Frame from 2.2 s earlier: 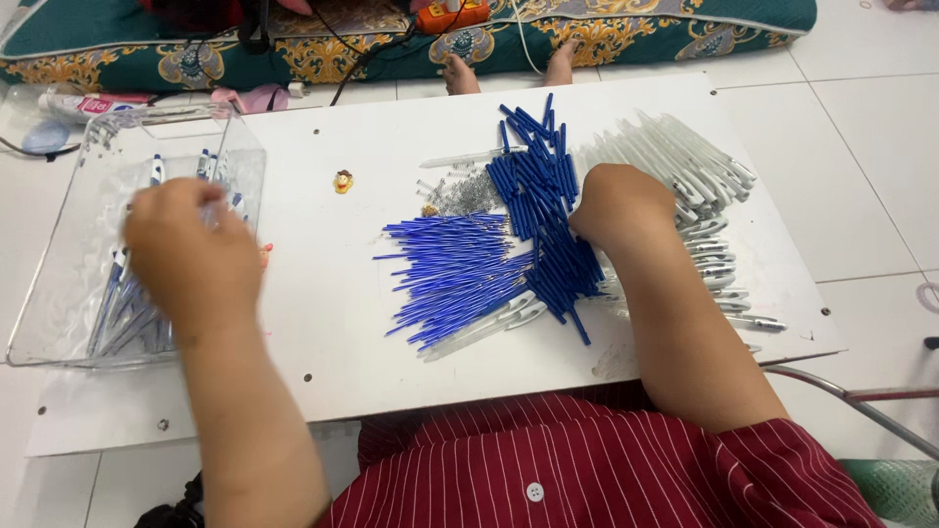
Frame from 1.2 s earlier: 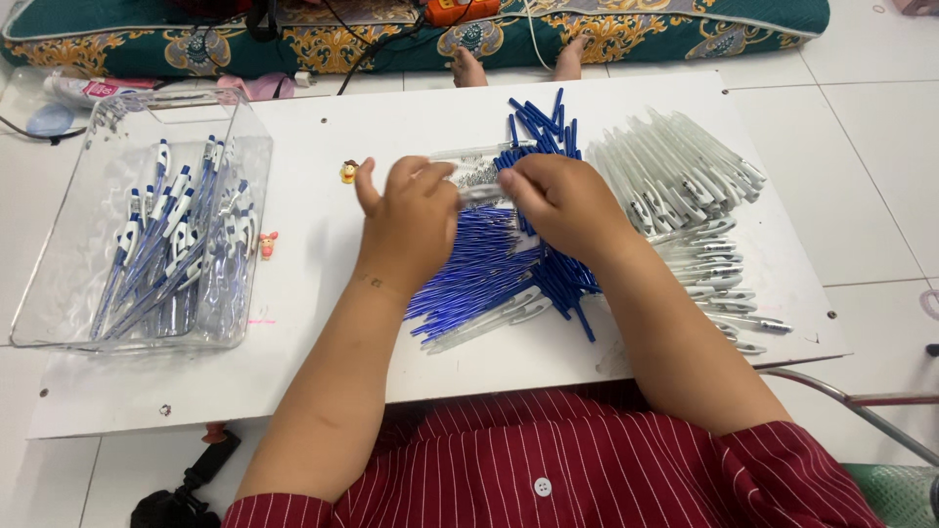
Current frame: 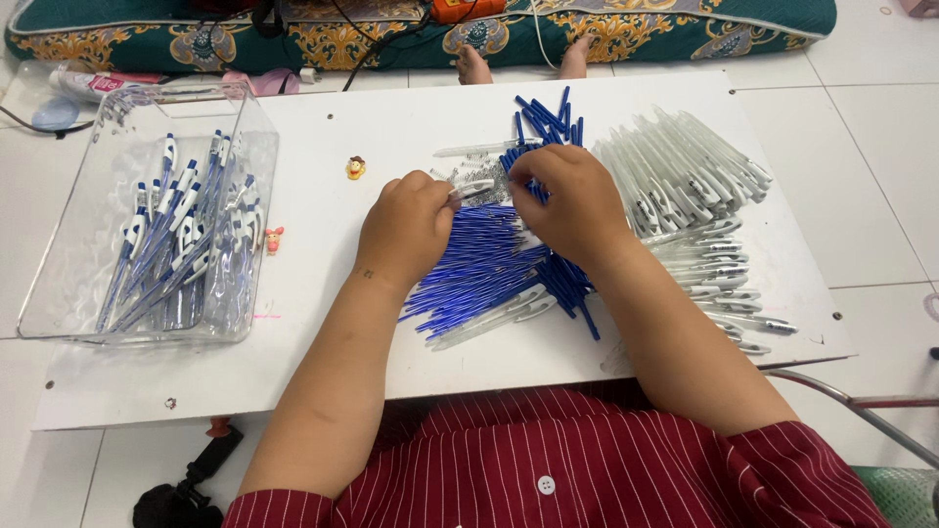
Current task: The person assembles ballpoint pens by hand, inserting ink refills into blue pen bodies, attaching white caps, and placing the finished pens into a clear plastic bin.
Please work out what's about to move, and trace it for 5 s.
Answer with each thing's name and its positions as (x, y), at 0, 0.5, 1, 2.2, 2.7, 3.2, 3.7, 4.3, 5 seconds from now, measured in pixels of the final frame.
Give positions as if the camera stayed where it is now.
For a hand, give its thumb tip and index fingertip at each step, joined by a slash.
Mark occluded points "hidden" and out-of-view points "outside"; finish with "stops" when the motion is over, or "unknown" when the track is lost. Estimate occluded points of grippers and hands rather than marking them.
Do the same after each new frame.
clear pen barrel with white clip: (467, 189) (462, 183) (431, 149) (477, 180) (475, 184) (448, 161) (467, 182) (474, 188) (478, 193)
thin blue ink refill: hidden hidden hidden (582, 116) (547, 145) hidden hidden hidden hidden
left hand: (442, 201)/(449, 200) (442, 198)/(449, 193) (430, 159)/(433, 183) (476, 194)/(485, 174) (471, 194)/(482, 177) (450, 173)/(457, 163) (463, 188)/(460, 200) (464, 197)/(462, 209) (474, 202)/(479, 200)
right hand: (518, 182)/(510, 173) (509, 194)/(496, 157) (477, 246)/(469, 241) (544, 148)/(548, 139) (504, 176)/(505, 164) (521, 176)/(522, 164) (537, 212)/(537, 206) (542, 215)/(554, 210) (539, 175)/(520, 130)

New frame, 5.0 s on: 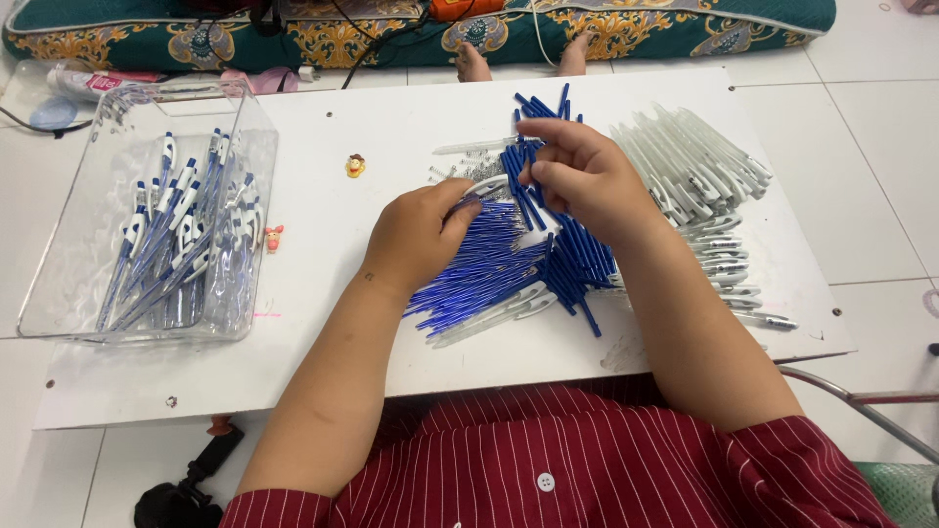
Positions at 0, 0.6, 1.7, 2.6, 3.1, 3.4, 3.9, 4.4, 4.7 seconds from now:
clear pen barrel with white clip: (478, 191) (473, 188) (479, 193) (184, 202) hidden hidden hidden hidden hidden
clear pen barrel with white clip: hidden hidden hidden hidden hidden (546, 168) (423, 136) (451, 154) (456, 157)
dark blue pen plunger tube: (530, 158) (542, 142) (507, 182) hidden hidden hidden hidden hidden hidden
left hand: (474, 199)/(480, 198) (470, 202)/(476, 198) (466, 205)/(474, 209) (187, 219)/(190, 241) (262, 174)/(247, 130) (458, 166)/(485, 131) (408, 157)/(413, 128) (437, 173)/(444, 152) (441, 175)/(446, 155)
right hand: (540, 172)/(521, 126) (544, 141)/(545, 131) (513, 168)/(508, 177) (604, 195)/(623, 201) (624, 226)/(626, 232) (577, 202)/(581, 208) (510, 171)/(508, 161) (501, 180)/(497, 175) (502, 184)/(499, 178)

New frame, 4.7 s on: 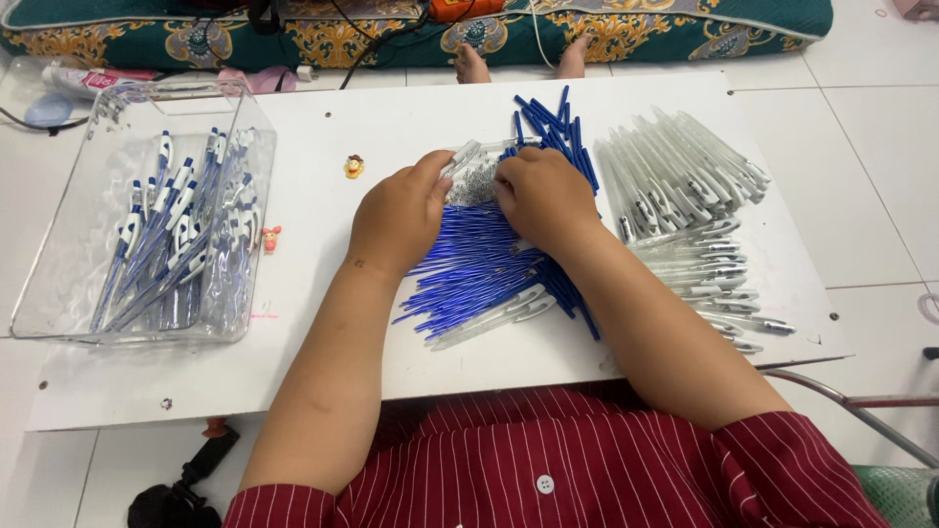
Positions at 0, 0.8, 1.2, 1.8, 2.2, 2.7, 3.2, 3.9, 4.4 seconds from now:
clear pen barrel with white clip: (459, 158) (475, 175) (474, 171) (471, 169) (472, 172) (469, 168) (486, 178) (476, 171) (478, 171)
thin blue ink refill: hidden hidden hidden hidden hidden (560, 99) (573, 128) hidden hidden
left hand: (445, 176)/(450, 157) (456, 182)/(472, 162) (459, 183)/(472, 163) (452, 176)/(459, 181) (452, 176)/(459, 184) (449, 171)/(466, 180) (466, 183)/(484, 194) (455, 174)/(466, 184) (454, 176)/(464, 189)
right hand: (505, 186)/(501, 180) (529, 161)/(518, 149) (524, 168)/(513, 145) (491, 234)/(481, 229) (489, 235)/(482, 232) (556, 148)/(547, 124) (545, 149)/(556, 132) (536, 199)/(537, 192) (541, 175)/(536, 168)

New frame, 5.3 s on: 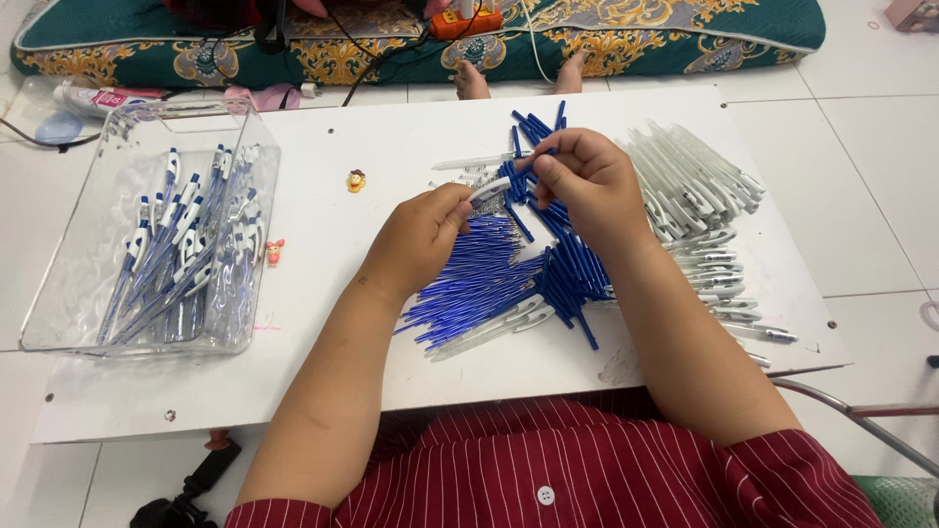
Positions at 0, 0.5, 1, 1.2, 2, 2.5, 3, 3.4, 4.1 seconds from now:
clear pen barrel with white clip: (486, 191) (496, 198) (494, 198) (495, 198) (497, 200) (500, 203) (501, 206) (423, 164) (173, 184)
dark blue pen plunger tube: (533, 161) (522, 185) hidden hidden hidden hidden hidden hidden hidden
left hand: (466, 201)/(483, 202) (474, 214)/(491, 200) (472, 219)/(489, 196) (471, 220)/(488, 197) (474, 219)/(488, 204) (478, 222)/(492, 206) (478, 226)/(492, 207) (409, 191)/(416, 159) (179, 211)/(173, 186)
right hand: (537, 158)/(539, 150) (523, 158)/(521, 182) (526, 162)/(522, 182) (528, 164)/(525, 190) (530, 167)/(529, 189) (534, 160)/(535, 199) (528, 158)/(541, 211) (573, 127)/(552, 166) (608, 181)/(617, 198)

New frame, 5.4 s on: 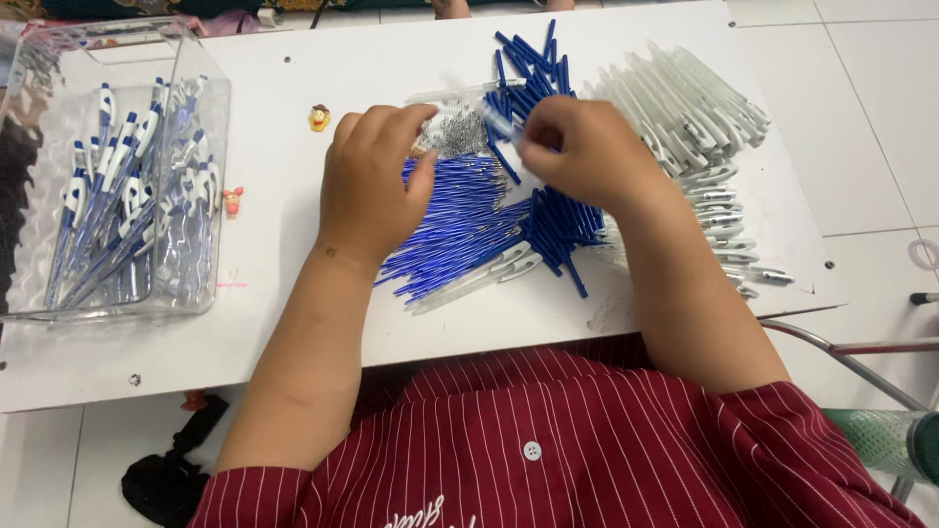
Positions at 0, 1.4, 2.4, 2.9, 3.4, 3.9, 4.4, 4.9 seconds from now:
clear pen barrel with white clip: (502, 125) (418, 98) (455, 132) (459, 126) (462, 129) (443, 122) (454, 136) (456, 127)
left hand: (430, 151)/(435, 115) (405, 129)/(407, 110) (459, 162)/(453, 147) (453, 150)/(460, 151) (446, 146)/(453, 149) (442, 132)/(429, 172) (433, 160)/(424, 161) (445, 144)/(446, 151)
right hand: (524, 148)/(525, 150) (482, 157)/(462, 140) (474, 139)/(470, 127) (470, 151)/(466, 137) (478, 146)/(472, 139) (477, 152)/(464, 145) (493, 145)/(485, 129) (479, 139)/(469, 134)

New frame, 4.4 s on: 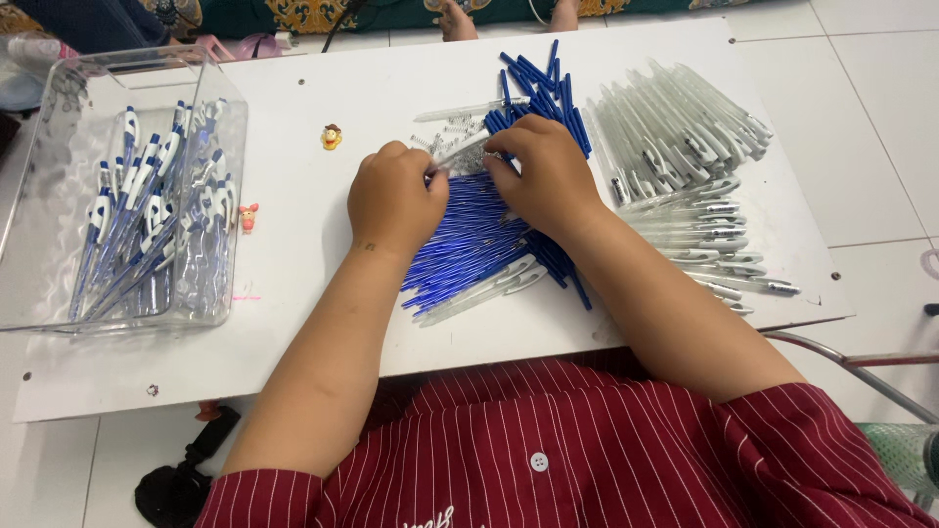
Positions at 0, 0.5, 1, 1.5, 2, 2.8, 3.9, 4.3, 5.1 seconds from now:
clear pen barrel with white clip: (458, 151) (459, 143) (453, 146) (460, 157) (440, 142) (431, 129) (448, 139) (449, 141) (466, 156)
dark blue pen plunger tube: hidden hidden hidden hidden hidden hidden hidden (533, 156) (530, 113)
left hand: (437, 174)/(429, 175) (449, 159)/(449, 166) (439, 164)/(439, 163) (444, 174)/(445, 178) (429, 161)/(426, 156) (414, 151)/(421, 148) (435, 164)/(435, 154) (437, 156)/(436, 155) (453, 176)/(455, 171)
right hand: (496, 159)/(487, 144) (482, 154)/(472, 149) (511, 127)/(505, 123) (500, 139)/(490, 134) (468, 213)/(459, 198) (537, 111)/(536, 117) (514, 176)/(524, 177) (527, 164)/(531, 161) (532, 111)/(532, 103)

